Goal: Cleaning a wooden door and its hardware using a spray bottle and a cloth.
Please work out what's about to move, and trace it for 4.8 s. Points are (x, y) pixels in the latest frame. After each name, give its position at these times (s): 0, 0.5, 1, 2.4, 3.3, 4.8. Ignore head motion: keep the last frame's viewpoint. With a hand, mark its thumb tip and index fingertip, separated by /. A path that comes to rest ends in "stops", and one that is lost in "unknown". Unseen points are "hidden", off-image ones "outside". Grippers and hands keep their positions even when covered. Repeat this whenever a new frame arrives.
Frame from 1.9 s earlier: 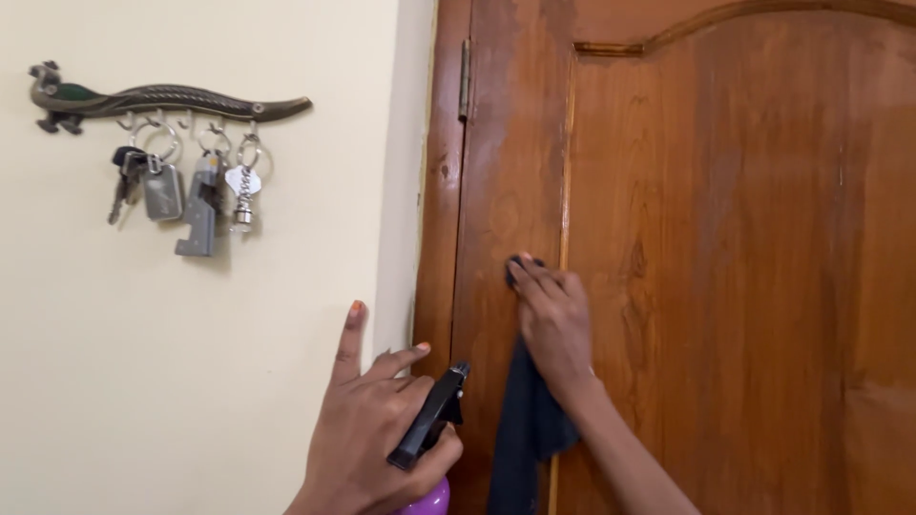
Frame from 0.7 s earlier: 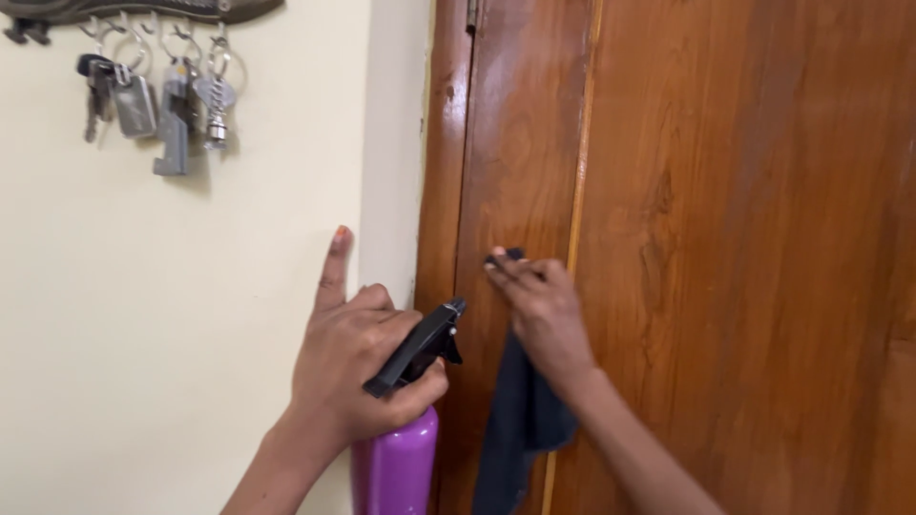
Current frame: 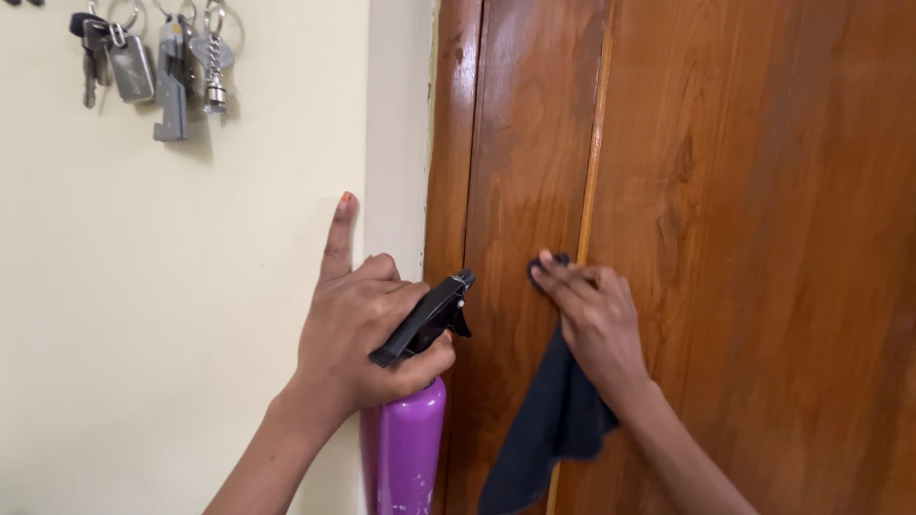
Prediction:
purple spray bottle with black trigger: (409, 408) (404, 410) (411, 403) (416, 413) (413, 408) (429, 401)
dark blue cloth: (551, 401) (539, 426) (510, 455) (491, 490) outside outside
left hand: (441, 331)/(430, 331) (436, 332)/(435, 324) (442, 332)/(442, 307) (444, 337)/(443, 319) (443, 329)/(434, 322) (457, 321)/(444, 317)
right hand: (564, 298)/(538, 267) (528, 314)/(506, 292) (512, 374)/(494, 344) (503, 389)/(487, 363) (521, 427)/(509, 398) (486, 482)/(468, 445)

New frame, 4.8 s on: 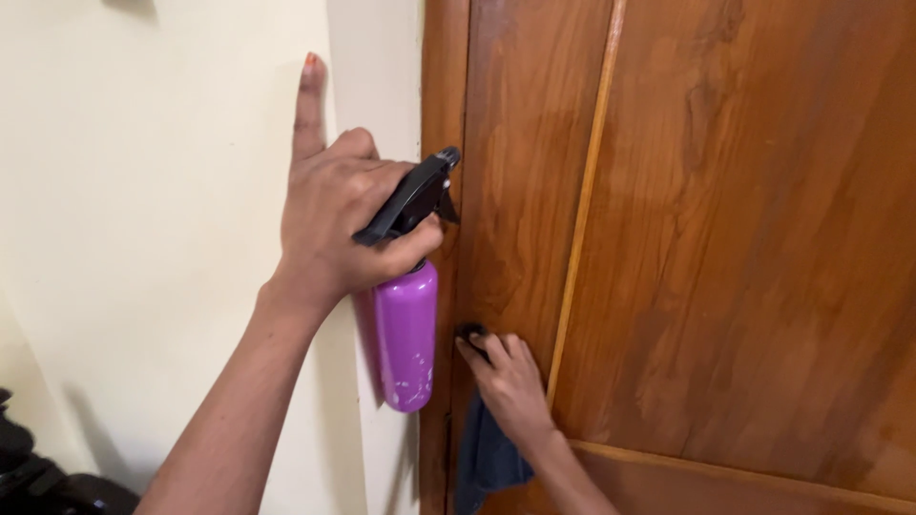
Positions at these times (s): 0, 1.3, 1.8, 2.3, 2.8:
purple spray bottle with black trigger: (406, 288) (406, 297) (413, 295) (420, 294) (426, 297)
dark blue cloth: (487, 436) (513, 441) (525, 451) (514, 487) (500, 486)
left hand: (431, 211)/(421, 210) (431, 223)/(427, 216) (439, 214)/(429, 214) (445, 218)/(433, 219) (453, 218)/(432, 226)
right hand: (480, 368)/(463, 337) (514, 399)/(504, 380) (529, 391)/(529, 368) (519, 429)/(512, 406) (500, 426)/(490, 404)

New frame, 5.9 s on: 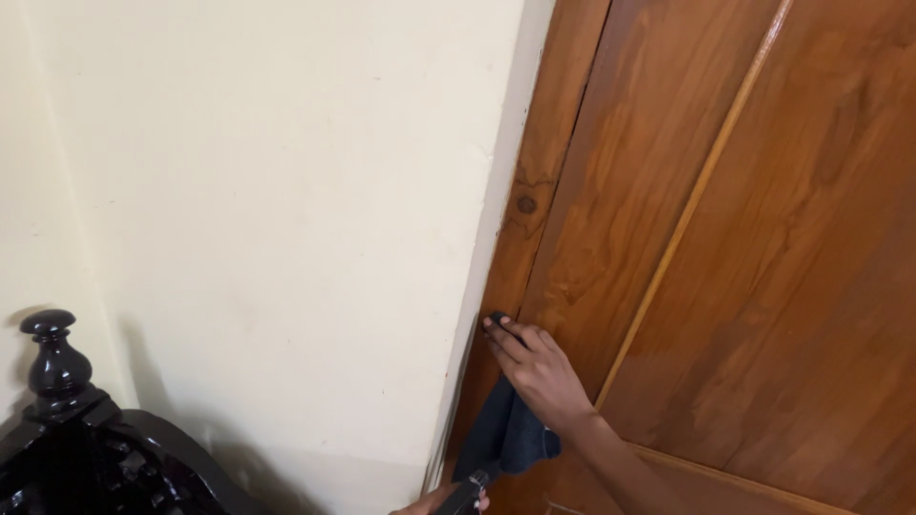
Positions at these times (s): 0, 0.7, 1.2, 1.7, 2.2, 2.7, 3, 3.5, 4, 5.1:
purple spray bottle with black trigger: (461, 498) (454, 508) (454, 514) (464, 514) outside outside outside outside outside outside
dark blue cloth: (504, 426) (504, 461) (512, 474) (602, 466) (545, 482) (541, 480) (527, 490) (502, 476) (520, 503) (475, 477)
left hand: (465, 485)/(483, 490) (456, 512)/(477, 499) outside/(474, 495) outside/(475, 489) (444, 514)/(477, 507) outside outside outside outside outside
right hand: (511, 366)/(493, 336) (503, 415)/(482, 388) (508, 431)/(487, 406) (593, 381)/(593, 362) (569, 444)/(571, 423) (555, 423)/(545, 396) (553, 456)/(543, 417) (530, 437)/(518, 400) (521, 464)/(502, 425) (489, 434)/(486, 411)

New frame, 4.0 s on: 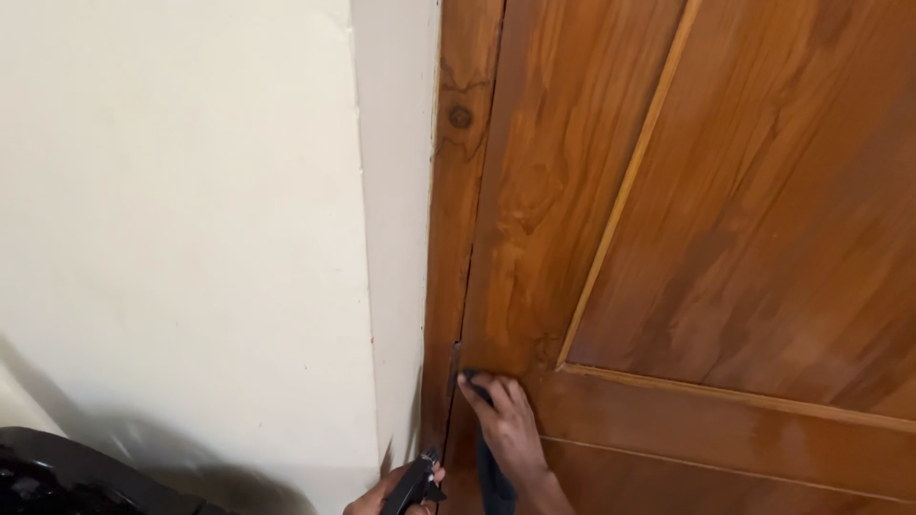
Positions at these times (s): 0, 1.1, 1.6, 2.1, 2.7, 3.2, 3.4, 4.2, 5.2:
purple spray bottle with black trigger: (409, 488) (406, 508) (408, 507) (410, 507) (412, 504) (408, 503) (405, 507) (405, 510) (425, 506)
dark blue cloth: (488, 451) (434, 437) (428, 425) (430, 396) (434, 395) (433, 403) (430, 412) (431, 426) (514, 445)
left hand: (420, 495)/(419, 463) outside/(420, 483) unknown
right hand: (487, 412)/(463, 377) (447, 390)/(440, 367) (442, 377)/(436, 359) (441, 408)/(440, 359) (446, 411)/(443, 361) (444, 421)/(441, 374) (442, 437)/(440, 384) (434, 455)/(442, 406) (509, 445)/(524, 410)

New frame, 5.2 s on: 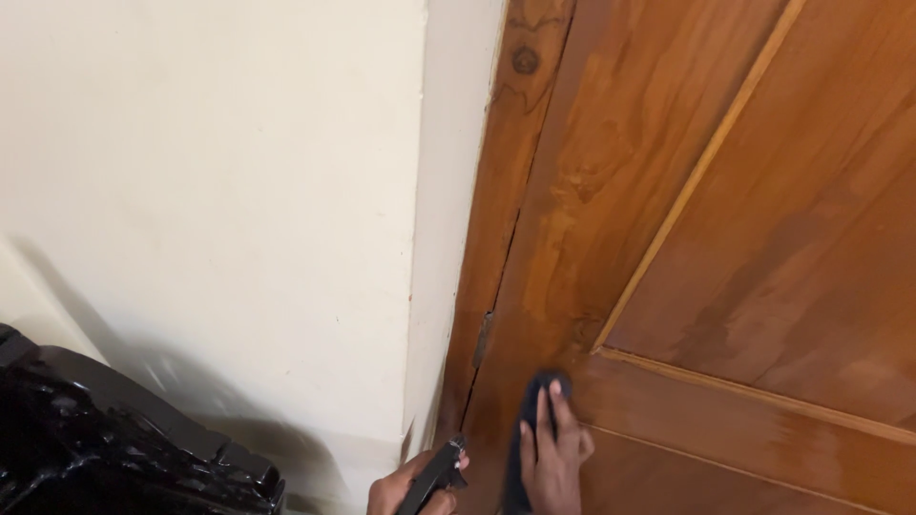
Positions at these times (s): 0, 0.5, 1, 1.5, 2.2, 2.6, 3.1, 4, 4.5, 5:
purple spray bottle with black trigger: (432, 479) (431, 474) (446, 477) (459, 487) (443, 496) (448, 489) (469, 480) (481, 461) (495, 463) (499, 456)
dark blue cloth: (528, 429) (551, 403) (522, 429) (546, 455) (525, 460) (573, 478) (579, 465) (592, 469) (689, 474) (648, 463)
left hand: (439, 487)/(450, 446) (440, 484)/(451, 448) (456, 484)/(460, 449) (473, 495)/(473, 449) (457, 495)/(460, 455) (462, 490)/(465, 454) (480, 485)/(484, 444) (486, 478)/(496, 442) (504, 478)/(513, 445) (506, 473)/(516, 440)
right hand: (523, 428)/(543, 395) (541, 401)/(547, 358) (518, 414)/(493, 378) (540, 426)/(518, 390) (516, 419)/(491, 382) (556, 433)/(534, 391) (581, 425)/(564, 377) (630, 453)/(650, 404) (641, 439)/(689, 396) (660, 456)/(695, 408)

